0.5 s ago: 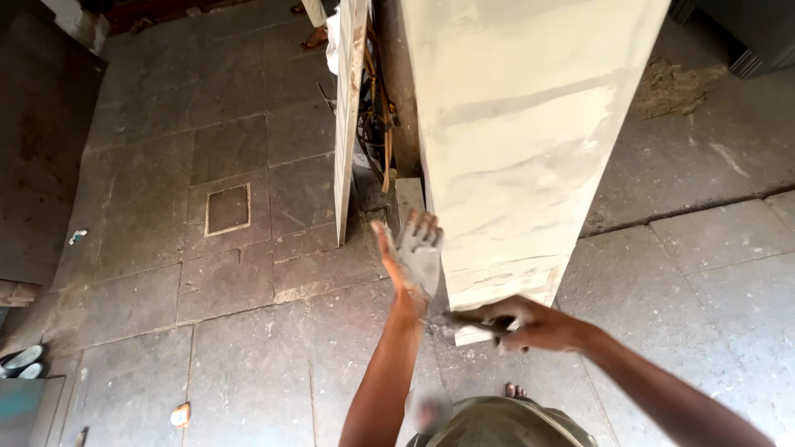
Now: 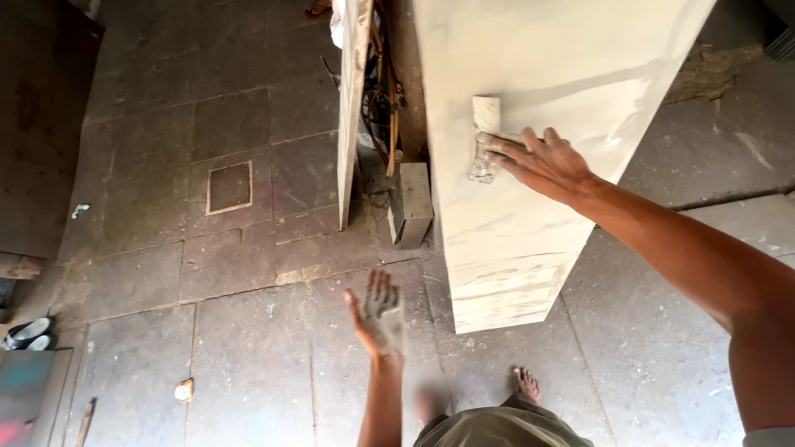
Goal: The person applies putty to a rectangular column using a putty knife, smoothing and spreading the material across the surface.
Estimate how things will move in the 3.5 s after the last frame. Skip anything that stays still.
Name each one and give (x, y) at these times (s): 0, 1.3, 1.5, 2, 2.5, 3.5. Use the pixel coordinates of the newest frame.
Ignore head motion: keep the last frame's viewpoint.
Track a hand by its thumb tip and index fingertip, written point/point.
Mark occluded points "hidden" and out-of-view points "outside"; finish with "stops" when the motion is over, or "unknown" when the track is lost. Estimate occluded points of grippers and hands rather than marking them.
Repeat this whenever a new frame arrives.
putty knife: (486, 137) (444, 129) (527, 117) (652, 193) (538, 334) outside
left hand: (343, 294)/(374, 269) (323, 326)/(350, 297) (324, 327)/(351, 299) (391, 314)/(406, 285) (489, 234)/(485, 209) (290, 289)/(332, 236)
right hand: (542, 149)/(494, 147) (483, 148)/(455, 138) (559, 148)/(532, 127) (676, 226)/(657, 193) (561, 356)/(530, 334) (469, 67)/outside

